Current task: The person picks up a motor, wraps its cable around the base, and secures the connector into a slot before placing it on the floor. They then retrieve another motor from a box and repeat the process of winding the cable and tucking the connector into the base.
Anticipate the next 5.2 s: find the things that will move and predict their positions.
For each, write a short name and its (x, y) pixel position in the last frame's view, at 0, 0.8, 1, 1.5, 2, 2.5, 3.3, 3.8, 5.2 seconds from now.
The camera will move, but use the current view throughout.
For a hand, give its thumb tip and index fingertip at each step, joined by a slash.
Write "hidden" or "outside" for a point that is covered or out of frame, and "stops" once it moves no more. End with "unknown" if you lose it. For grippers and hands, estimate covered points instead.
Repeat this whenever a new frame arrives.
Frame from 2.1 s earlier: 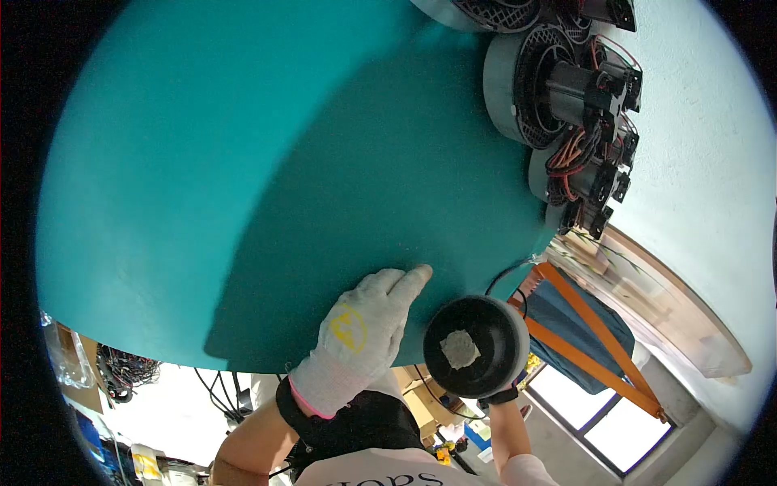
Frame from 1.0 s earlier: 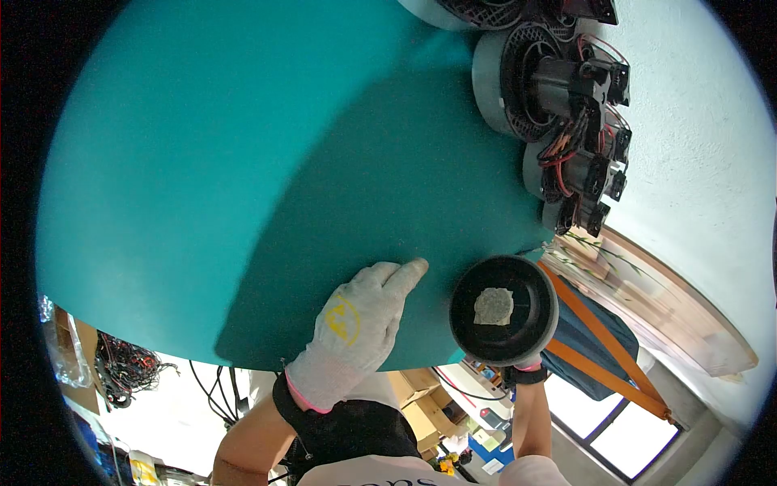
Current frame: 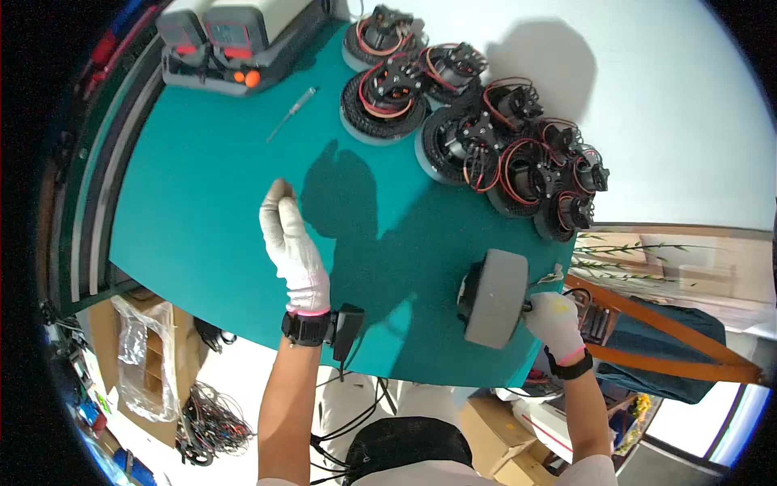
black hub motor wheel with gray tire and cable: (494, 299) (462, 301) (482, 321) (521, 382) (560, 465) (537, 416) (513, 349) (488, 326) (496, 333)
left hand: (296, 202)/(294, 186) (446, 310)/(453, 272) (443, 306)/(452, 270) (467, 328)/(466, 288) (523, 403)/(530, 369) (553, 323)/(552, 265) (489, 369)/(502, 362) (500, 286)/(482, 273) (533, 322)/(527, 319)
right hand: (528, 311)/(532, 311) (471, 289)/(475, 279) (530, 321)/(537, 292) (695, 337)/(699, 326) outside/(662, 471) (630, 440)/(621, 452) (527, 414)/(530, 405) (510, 418)/(512, 415) (540, 395)/(529, 389)

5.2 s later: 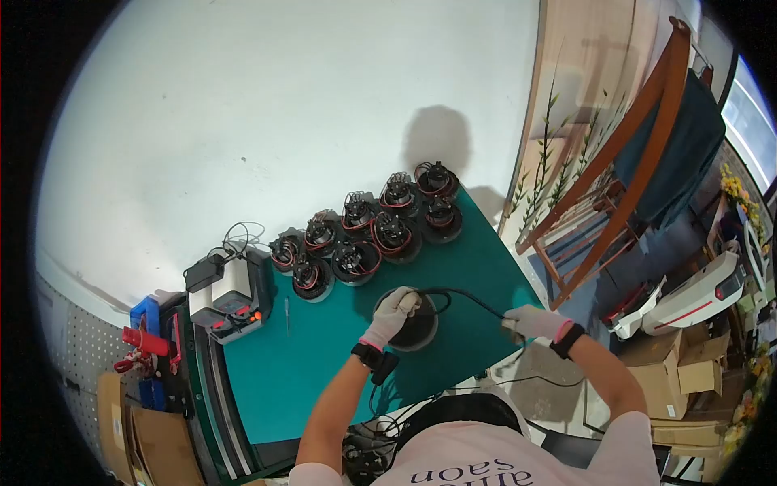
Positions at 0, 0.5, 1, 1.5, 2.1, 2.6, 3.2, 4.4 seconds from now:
left hand: (414, 297)/(419, 298) (411, 289)/(416, 300) (412, 289)/(418, 297) (378, 349)/(388, 362) (380, 305)/(383, 302) (418, 302)/(419, 290) (419, 301)/(420, 291) (410, 302)/(407, 290)
right hand: (505, 322)/(503, 325) (436, 332)/(442, 323) (446, 289)/(441, 293) (448, 292)/(443, 306) (449, 308)/(442, 319) (448, 313)/(450, 308) (438, 305)/(435, 290) (438, 304)/(430, 299)

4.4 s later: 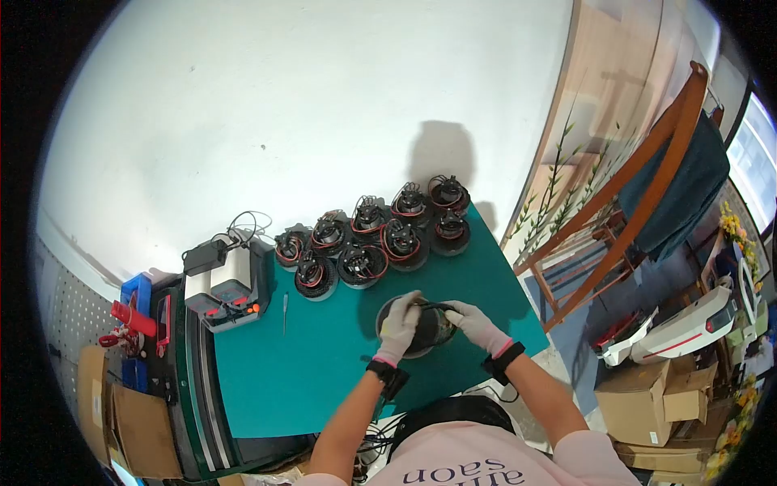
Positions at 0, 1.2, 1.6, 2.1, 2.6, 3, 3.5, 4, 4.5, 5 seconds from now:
left hand: (419, 309)/(417, 298) (425, 315)/(427, 296) (429, 317)/(424, 303) (428, 315)/(421, 304) (425, 315)/(419, 303) (423, 315)/(418, 302) (421, 316)/(420, 308) (425, 314)/(419, 305) (416, 339)/(406, 331) (407, 333)/(397, 317)
right hand: (446, 315)/(438, 309) (443, 328)/(447, 324) (446, 326)/(451, 321) (455, 305)/(459, 301) (445, 292)/(443, 295) (441, 295)/(439, 294) (437, 311)/(435, 304) (444, 325)/(445, 302) (440, 318)/(443, 323) (442, 330)/(445, 329)

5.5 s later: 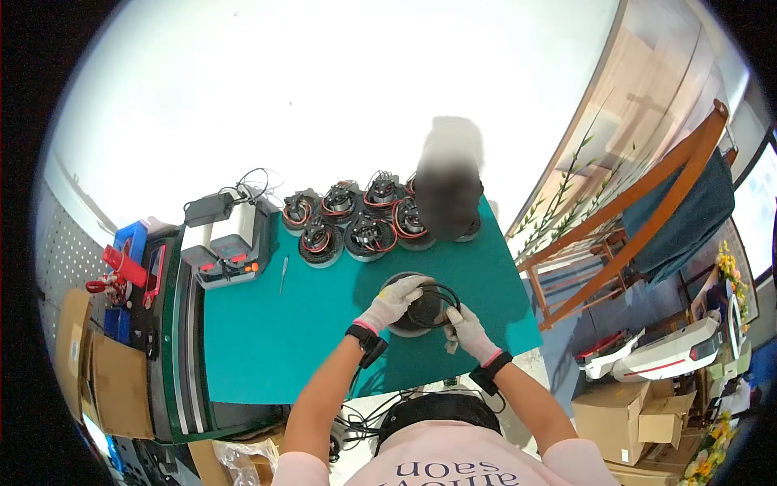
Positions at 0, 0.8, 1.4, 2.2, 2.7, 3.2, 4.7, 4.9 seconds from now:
left hand: (420, 294)/(428, 279) (436, 293)/(443, 288) (431, 285)/(439, 284) (431, 281)/(434, 274) (433, 282)/(435, 275) (429, 282)/(434, 278) stops
right hand: (449, 308)/(444, 314) (460, 309)/(458, 301) (458, 304)/(456, 297) (458, 305)/(447, 301) (450, 329)/(447, 325) (463, 317)/(464, 306) (442, 299)/(442, 291) (442, 302)/(444, 294)

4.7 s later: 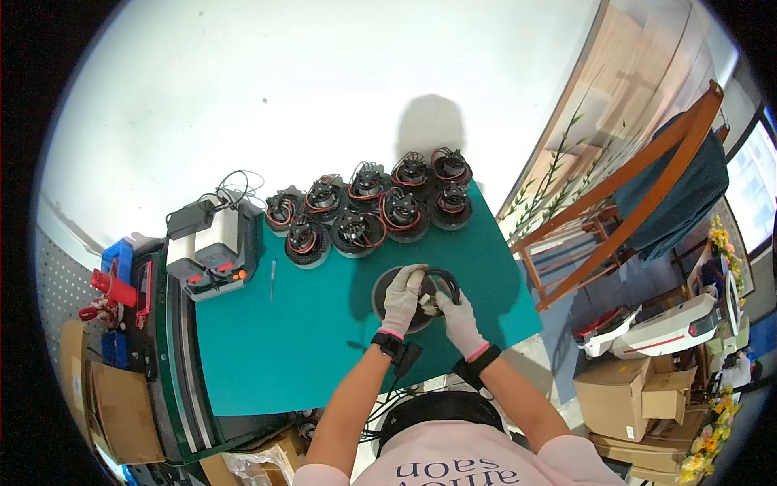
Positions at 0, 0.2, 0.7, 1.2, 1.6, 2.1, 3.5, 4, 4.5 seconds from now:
left hand: (419, 272)/(424, 268) (419, 275)/(424, 271) (421, 274)/(426, 269) (420, 276)/(425, 270) (421, 275)/(424, 269) (418, 276)/(424, 272) (394, 296)/(398, 304) (426, 312)/(430, 319) (423, 314)/(421, 320)
right hand: (438, 293)/(438, 285) (439, 296)/(440, 287) (443, 292)/(433, 292) (443, 293)/(433, 298) (439, 297)/(431, 304) (430, 309)/(431, 312) (425, 283)/(424, 290) (424, 286)/(429, 295) (409, 284)/(418, 302)

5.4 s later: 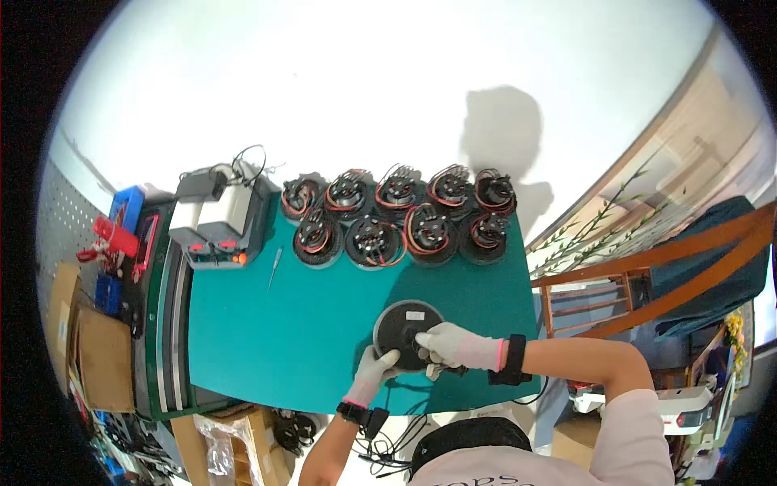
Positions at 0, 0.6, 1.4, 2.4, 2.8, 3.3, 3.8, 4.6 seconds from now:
black hub motor wheel with gray tire and cable: (409, 335) (579, 347) (532, 327) (508, 300) (507, 301) (505, 303) (516, 291) hidden
left hand: (395, 351)/(392, 345) (559, 358)/(541, 346) (519, 314)/(508, 275) unknown
right hand: (419, 337)/(426, 358) (605, 348)/(602, 366) (535, 332)/(533, 339) (512, 301)/(510, 308) (510, 302)/(508, 308) (509, 307)/(506, 311) (540, 301)/(536, 300) (386, 482)/(383, 466)

